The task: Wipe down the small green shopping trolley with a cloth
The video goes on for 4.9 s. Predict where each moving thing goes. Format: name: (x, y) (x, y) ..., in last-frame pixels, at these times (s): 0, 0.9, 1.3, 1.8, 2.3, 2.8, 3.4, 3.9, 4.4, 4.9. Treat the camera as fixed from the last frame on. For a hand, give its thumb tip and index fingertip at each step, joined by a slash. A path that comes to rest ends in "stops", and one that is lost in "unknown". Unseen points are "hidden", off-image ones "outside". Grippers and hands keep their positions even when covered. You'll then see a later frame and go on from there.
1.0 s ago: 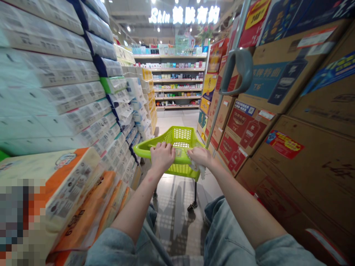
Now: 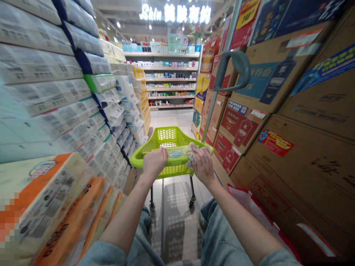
grey-white wiping cloth: (196, 156) (190, 158) (192, 153) (189, 155) (189, 151) (190, 151) (180, 167) (200, 160) (200, 153) (189, 156)
left hand: (165, 149)/(162, 155) (161, 152)/(157, 158) (163, 152)/(158, 160) (172, 154)/(168, 162) (170, 154)/(168, 161) (155, 153)/(161, 163) (157, 154)/(164, 161) (160, 156)/(161, 166) (161, 156)/(163, 166) (180, 166)/(179, 169)
right hand: (193, 162)/(192, 153) (194, 150)/(194, 153) (185, 163)/(189, 150) (193, 148)/(191, 143) (186, 141)/(188, 148) (185, 143)/(188, 149) (176, 154)/(177, 156) (203, 151)/(200, 145) (202, 146)/(201, 146) (193, 147)/(193, 146)

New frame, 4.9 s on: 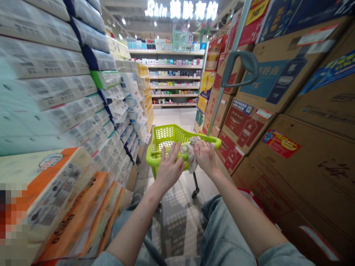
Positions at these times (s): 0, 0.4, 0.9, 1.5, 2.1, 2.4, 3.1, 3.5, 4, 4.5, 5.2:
small green shopping trolley: (175, 146) (174, 149) (174, 147) (176, 148) (179, 147) (180, 147) (180, 147) (178, 148) (179, 148) (177, 151) (176, 154)
grey-white wiping cloth: (191, 154) (191, 152) (179, 156) (204, 143) (198, 147) (213, 151) (204, 154) (202, 150) (195, 155) (205, 163) (205, 163)
left hand: (183, 164)/(181, 166) (168, 162)/(164, 154) (170, 162)/(166, 155) (172, 163)/(168, 157) (176, 162)/(172, 157) (179, 162)/(174, 157) (186, 166)/(185, 155) (180, 155)/(180, 164) (185, 158)/(185, 163) (196, 173)/(197, 161) (182, 164)/(181, 156)
right hand: (196, 145)/(196, 144) (195, 147)/(194, 144) (175, 150)/(173, 143) (206, 140)/(205, 145) (199, 143)/(195, 142) (210, 137)/(207, 140) (191, 140)/(189, 141) (196, 143)/(191, 143) (194, 166)/(189, 158) (203, 151)/(202, 159) (206, 166)/(203, 158)

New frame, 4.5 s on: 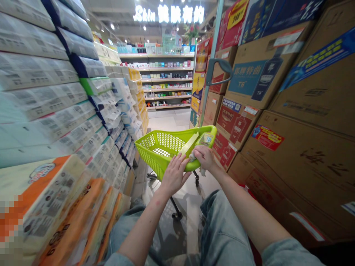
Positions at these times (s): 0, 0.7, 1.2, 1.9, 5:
grey-white wiping cloth: (197, 161) (197, 161) (204, 172) hidden (190, 138)
left hand: (189, 172)/(190, 160) (177, 164)/(176, 156) (181, 165)/(178, 158) (186, 164)/(182, 159) (192, 170)/(188, 165)
right hand: (195, 150)/(194, 157) (198, 164)/(195, 157) (192, 153)/(196, 158) (196, 153)/(197, 156) (187, 133)/(189, 131)

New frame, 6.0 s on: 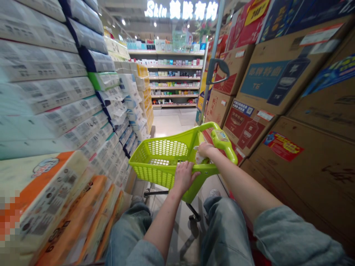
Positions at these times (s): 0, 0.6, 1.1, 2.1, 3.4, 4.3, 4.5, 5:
grey-white wiping cloth: (199, 156) (208, 161) (202, 162) (199, 164) (208, 156) (214, 151) (211, 156) (215, 151)
left hand: (198, 171)/(193, 167) (197, 169)/(192, 164) (196, 167)/(191, 162) (190, 167)/(186, 162) (190, 167)/(189, 160) (181, 167)/(185, 157) (180, 169)/(185, 158) (186, 170)/(189, 157)
right hand: (197, 154)/(197, 150) (212, 169)/(206, 159) (202, 162)/(204, 159) (199, 162)/(207, 157) (210, 149)/(209, 149) (208, 150)/(209, 149) (204, 156)/(204, 153) (208, 148)/(210, 148)

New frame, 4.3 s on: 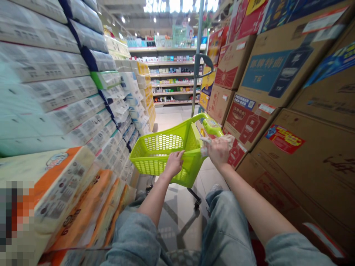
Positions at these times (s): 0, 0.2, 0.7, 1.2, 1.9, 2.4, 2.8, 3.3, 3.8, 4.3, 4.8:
small green shopping trolley: (173, 152) (173, 153) (176, 153) (175, 158) (172, 159) (173, 158) (173, 159) (170, 157) (168, 158) stops
grey-white wiping cloth: (214, 145) (211, 149) (215, 145) (218, 147) (211, 160) (207, 167) (200, 167) (192, 166) (193, 162) (195, 158) (196, 153)
left hand: (182, 161)/(185, 151) (181, 163)/(185, 152) (186, 164)/(189, 152) (191, 163)/(191, 162) (189, 163)/(189, 164) (189, 164)/(189, 164) (188, 165)/(190, 160) (176, 170)/(177, 169) (182, 172)/(184, 165) (181, 174)/(183, 162) (178, 175)/(182, 166)

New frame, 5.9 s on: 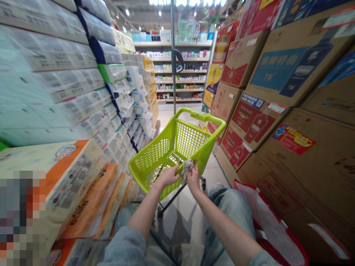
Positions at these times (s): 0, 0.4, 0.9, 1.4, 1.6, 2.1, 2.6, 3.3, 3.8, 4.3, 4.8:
grey-white wiping cloth: (187, 170) (203, 162) (187, 171) (202, 161) (194, 166) (199, 171) (197, 175) (196, 170) stops
right hand: (189, 166)/(187, 162) (207, 161)/(207, 157) (190, 167)/(190, 168) (205, 159)/(207, 156) (196, 165)/(195, 161) (200, 167)/(199, 166) (201, 172)/(199, 172) (198, 165)/(197, 167) (196, 164)/(194, 164) stops

